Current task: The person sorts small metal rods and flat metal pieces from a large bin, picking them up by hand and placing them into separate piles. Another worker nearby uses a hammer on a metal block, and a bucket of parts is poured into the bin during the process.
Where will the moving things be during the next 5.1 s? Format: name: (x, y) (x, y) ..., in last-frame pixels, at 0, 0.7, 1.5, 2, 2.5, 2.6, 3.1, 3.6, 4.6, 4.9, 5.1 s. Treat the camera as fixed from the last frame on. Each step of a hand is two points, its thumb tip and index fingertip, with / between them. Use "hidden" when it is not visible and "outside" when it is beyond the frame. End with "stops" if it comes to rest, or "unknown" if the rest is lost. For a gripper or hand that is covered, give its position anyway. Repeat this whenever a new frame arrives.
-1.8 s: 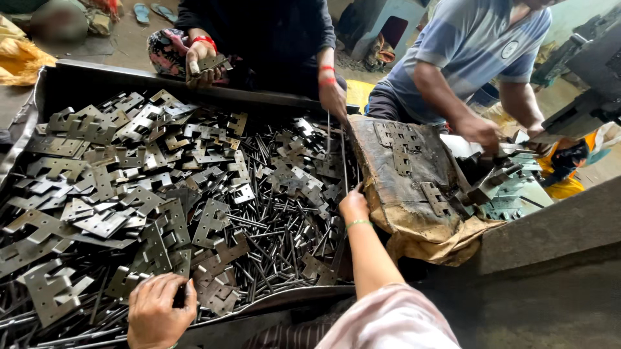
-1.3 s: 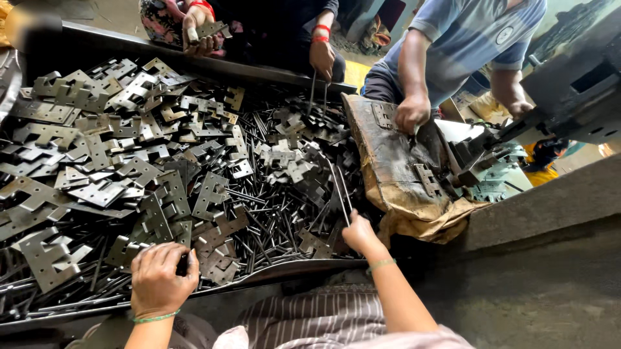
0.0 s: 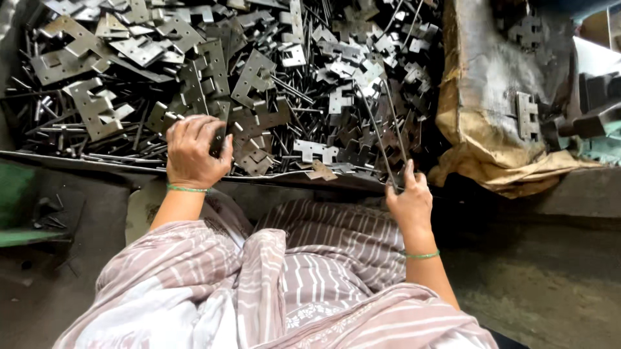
long U-shaped wire tongs: (383, 126) (226, 55) (155, 28) stops
dark steel hinge leaf: hidden hidden (356, 154) (379, 150) (363, 121) (341, 121) (365, 93) (358, 131) (347, 146) (509, 84) (506, 93)
steel hinge leaf with pin: hidden hidden hidden hidden (247, 121) (246, 120) (248, 104) (260, 127) (331, 140) (504, 83) (501, 92)
left hand: (228, 140)/(221, 128) (243, 145)/(237, 126) (259, 159)/(261, 158) (254, 153)/(264, 143) (250, 129)/(244, 111) (241, 123)/(239, 113) (249, 122)/(253, 120) (273, 132)/(266, 120) (324, 138)/(330, 129) (280, 131)/(272, 94) (272, 126)/(274, 92)
right hand: (388, 185)/(412, 162) (266, 106)/(284, 50) (350, 148)/(347, 138) (370, 153)/(373, 142) (350, 128)/(360, 111) (332, 121)/(334, 107) (344, 105)/(346, 96) (361, 128)/(352, 123) (355, 149)/(353, 132) (483, 105)/(496, 89) (491, 112)/(506, 87)

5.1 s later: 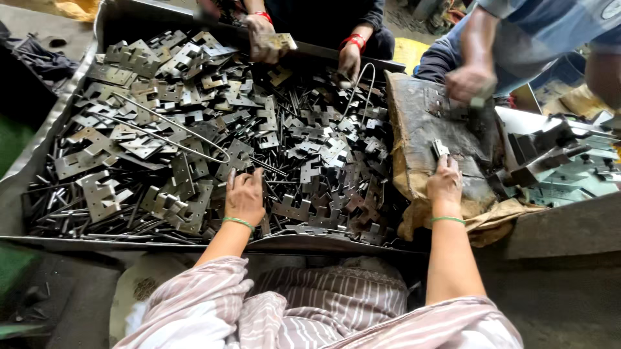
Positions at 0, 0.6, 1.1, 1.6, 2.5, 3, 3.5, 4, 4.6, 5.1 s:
steel hinge leaf with pin: hidden (210, 182) (208, 215) (225, 226) (428, 155) (429, 164) (429, 164) (429, 164) hidden hidden
dark steel hinge leaf: hidden (320, 208) (283, 176) (273, 168) (432, 155) (437, 163) (437, 163) (437, 163) hidden hidden
steel hinge leaf with pin: hidden hidden hidden hidden hidden (230, 177) (236, 197) (271, 221) (457, 146) (436, 160)
dark steel hinge leaf: hidden hidden hidden hidden hidden (284, 210) (315, 190) (276, 224) (460, 147) (444, 161)
left hand: (258, 197)/(259, 169) (187, 160)/(202, 155) (198, 195)/(220, 181) (224, 200)/(237, 187) (262, 190)/(260, 191) (242, 180)/(239, 179) (243, 183)/(245, 174) (266, 194)/(276, 201) (255, 221)/(259, 212) (236, 183)/(235, 172)
right hand: (443, 168)/(449, 147) (333, 216)/(325, 206) (304, 188)/(291, 169) (282, 177)/(282, 166) (426, 165)/(428, 149) (289, 221)/(281, 198) (315, 191)/(317, 167) (289, 235)/(278, 205) (451, 159)/(457, 141) (313, 209)/(324, 186)

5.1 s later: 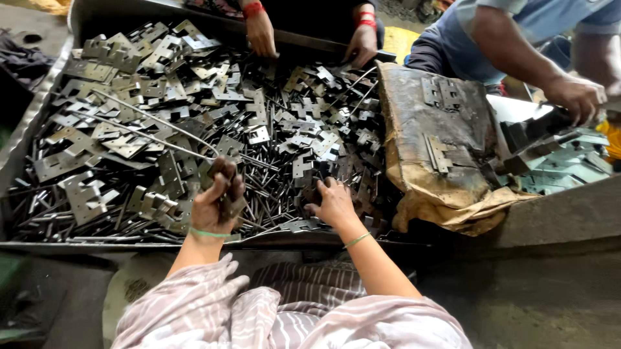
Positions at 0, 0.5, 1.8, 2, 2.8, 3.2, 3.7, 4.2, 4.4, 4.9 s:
steel hinge leaf with pin: (223, 184) (282, 218) (455, 143) (435, 153) (440, 166) (440, 166) (440, 166) (440, 166) (440, 166) hidden
dark steel hinge leaf: (315, 190) (336, 203) (458, 144) (439, 154) (449, 168) (449, 168) (449, 168) (449, 168) (449, 168) hidden
steel hinge leaf with pin: hidden hidden hidden hidden (250, 195) (261, 203) (269, 208) (291, 208) (360, 179) (444, 152)
dark steel hinge leaf: hidden hidden hidden hidden (298, 217) (326, 203) (337, 200) (298, 205) (364, 179) (449, 152)
left hand: (231, 181)/(230, 170) (274, 214)/(277, 216) (196, 225)/(193, 203) (199, 199)/(198, 187) (261, 185)/(262, 173) (271, 197)/(272, 196) (271, 184)/(277, 184) (285, 220)/(271, 197) (215, 220)/(187, 194) (183, 221)/(169, 209)
right hand: (310, 205)/(321, 181) (342, 198)/(344, 191) (451, 163)/(460, 139) (424, 160)/(422, 146) (313, 218)/(308, 198) (334, 206)/(335, 197) (337, 208)/(339, 187) (315, 210)/(311, 191) (375, 192)/(376, 175) (449, 158)/(452, 145)

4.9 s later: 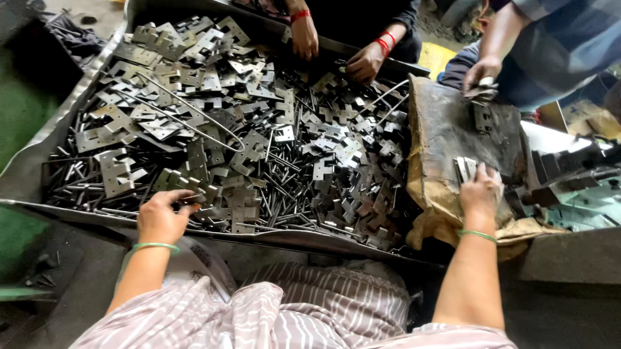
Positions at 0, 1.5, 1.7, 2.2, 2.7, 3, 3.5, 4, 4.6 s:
steel hinge leaf with pin: (186, 199) (275, 206) (298, 218) (341, 216) (470, 155) (465, 172) (465, 172) hidden hidden
dark steel hinge leaf: hidden (353, 205) (305, 215) (346, 218) (473, 157) (475, 174) (475, 174) hidden hidden
steel hinge leaf with pin: hidden hidden hidden hidden hidden (233, 173) (302, 200) (277, 179) (312, 207)
dark steel hinge leaf: hidden hidden hidden hidden hidden (373, 191) (355, 210) (349, 222) (317, 208)
left hand: (199, 207)/(188, 194) (284, 190)/(290, 186) (287, 200)/(302, 206) (230, 199)/(211, 188) (253, 199)/(246, 191) (226, 166)/(232, 167) (294, 197)/(296, 196) (289, 178)/(292, 178) (323, 222)/(315, 205)
right hand: (470, 176)/(475, 164) (353, 206)/(357, 188) (309, 229)/(314, 193) (352, 223)/(351, 201) (464, 168)/(471, 142) (373, 192)/(382, 182) (364, 213)/(368, 201) (361, 223)/(363, 213) (327, 227)/(328, 215)

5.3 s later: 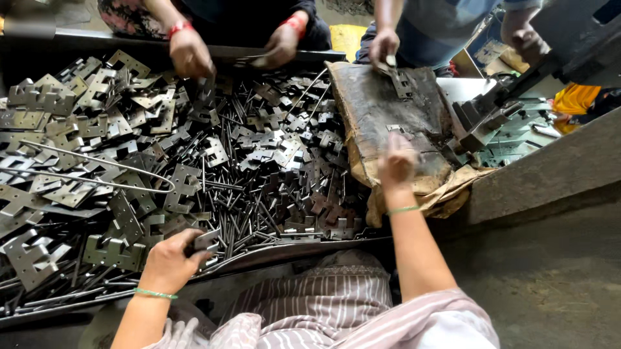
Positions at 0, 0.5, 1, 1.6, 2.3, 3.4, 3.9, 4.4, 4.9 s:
steel hinge leaf with pin: (396, 136) (401, 152) (401, 152) hidden hidden hidden hidden hidden hidden
dark steel hinge leaf: (401, 137) (409, 151) (409, 151) hidden hidden hidden hidden hidden hidden
steel hinge leaf with pin: (204, 242) (168, 207) (227, 244) (237, 251) (411, 130) (394, 155) hidden hidden hidden
dark steel hinge leaf: hidden hidden (312, 211) (267, 232) (413, 131) (402, 154) hidden hidden hidden
steel hinge leaf with pin: hidden hidden hidden hidden hidden (231, 231) (182, 228) (255, 253) (409, 140)
dark steel hinge leaf: hidden hidden hidden hidden hidden (298, 214) (304, 216) (260, 254) (411, 140)
left hand: (208, 251)/(200, 232) (171, 231)/(161, 211) (220, 243)/(225, 241) (225, 235)/(242, 227) (207, 252)/(223, 232) (229, 230)/(224, 230) (212, 226)/(207, 222) (247, 225)/(262, 228) (204, 250)/(176, 222)
right hand: (385, 149)/(388, 142) (315, 225)/(318, 199) (328, 202)/(330, 196) (285, 248)/(280, 225) (413, 150)/(415, 128) (320, 202)/(316, 196) (310, 228)/(307, 210) (270, 260)/(262, 232) (409, 155)/(413, 135)

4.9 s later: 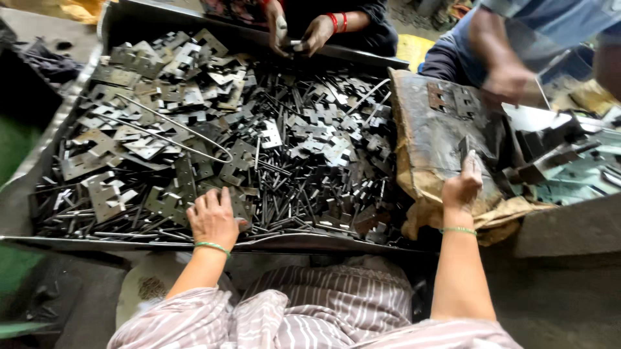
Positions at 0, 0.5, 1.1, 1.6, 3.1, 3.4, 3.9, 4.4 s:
steel hinge leaf with pin: (465, 152) (450, 169) stops
dark steel hinge leaf: (468, 153) (458, 170) stops
steel hinge leaf with pin: hidden (252, 210) (234, 179) (280, 217) (435, 135) (471, 157) (469, 169) (469, 169)
dark steel hinge leaf: hidden hidden (362, 203) (374, 221) (438, 139) (474, 159) (477, 170) (477, 170)
steel hinge leaf with pin: hidden hidden hidden hidden (242, 207) (245, 217) (185, 186) hidden
dark steel hinge leaf: hidden hidden hidden hidden hidden hidden (321, 199) (360, 199)
left hand: (243, 221)/(223, 189) (256, 218)/(249, 202) (245, 173)/(247, 168) (282, 211)/(285, 209) (239, 220)/(243, 195) (233, 221)/(239, 206) (188, 173)/(193, 163) (284, 219)/(281, 217)
right hand: (459, 169)/(469, 149) (346, 198)/(338, 182) (370, 195)/(371, 189) (380, 218)/(371, 199) (429, 160)/(438, 138) (470, 169)/(471, 150) (333, 209)/(325, 186) (370, 187)/(369, 181)

